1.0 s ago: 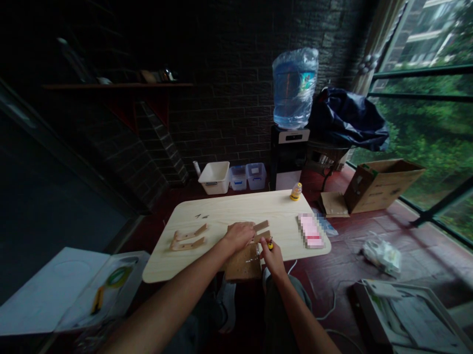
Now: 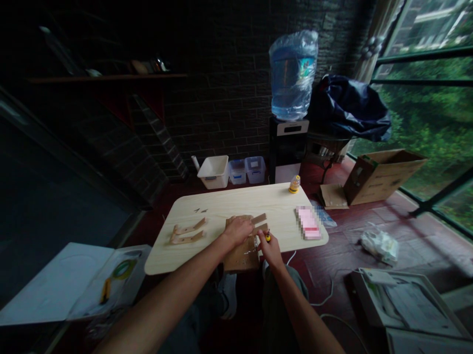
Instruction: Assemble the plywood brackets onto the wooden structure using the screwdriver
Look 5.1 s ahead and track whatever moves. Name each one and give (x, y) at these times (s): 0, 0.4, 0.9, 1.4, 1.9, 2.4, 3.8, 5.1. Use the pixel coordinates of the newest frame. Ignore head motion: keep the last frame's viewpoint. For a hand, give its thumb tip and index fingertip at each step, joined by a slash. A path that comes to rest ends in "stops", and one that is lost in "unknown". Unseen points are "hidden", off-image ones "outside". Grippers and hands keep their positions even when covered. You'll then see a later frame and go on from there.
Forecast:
right hand: (260, 230)/(258, 238) (260, 229)/(258, 237) (256, 232)/(256, 237) (252, 229)/(253, 230) (250, 230)/(252, 232) (248, 230)/(251, 232) (248, 229)/(248, 231) (265, 230)/(265, 229)

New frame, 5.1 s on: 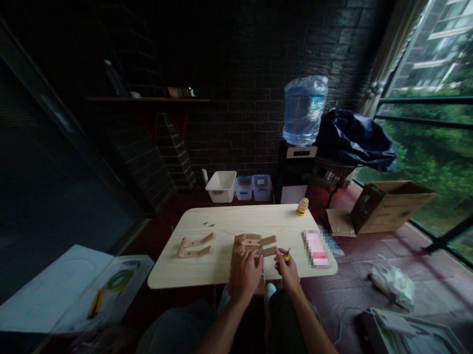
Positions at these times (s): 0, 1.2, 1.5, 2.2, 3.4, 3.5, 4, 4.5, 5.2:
yellow and black screwdriver: (287, 258) (284, 265) (284, 262) (284, 248) (248, 248) (248, 248) hidden hidden hidden
wooden board with attached plywood bracket: (248, 259) (241, 260) (240, 259) (242, 254) (236, 255) stops
left hand: (259, 255)/(260, 251) (251, 259)/(253, 261) (252, 259)/(253, 261) (247, 258)/(250, 259) stops
right hand: (278, 251)/(277, 251) (277, 254)/(274, 266) (276, 253)/(275, 250) (281, 251)/(278, 249) (247, 253)/(247, 253) (247, 253)/(247, 253) (239, 254)/(243, 251) (241, 257)/(245, 247) (246, 252)/(247, 246)

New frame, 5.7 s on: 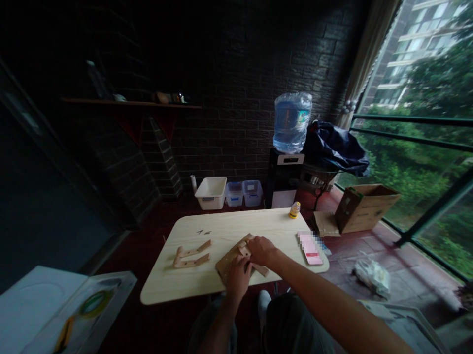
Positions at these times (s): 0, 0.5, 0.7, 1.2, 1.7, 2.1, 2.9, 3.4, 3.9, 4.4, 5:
wooden board with attached plywood bracket: (238, 259) (238, 259) (238, 260) (240, 262) (244, 263) stops
left hand: (249, 265)/(251, 261) (251, 262)/(253, 260) (252, 261)/(254, 259) (252, 265)/(256, 257) (257, 259)/(259, 258) (256, 262)/(258, 257) (257, 255)/(258, 256) stops
right hand: (250, 258)/(252, 248) (255, 257)/(253, 250) (256, 252)/(255, 249) (257, 256)/(257, 246) (260, 251)/(260, 246) stops

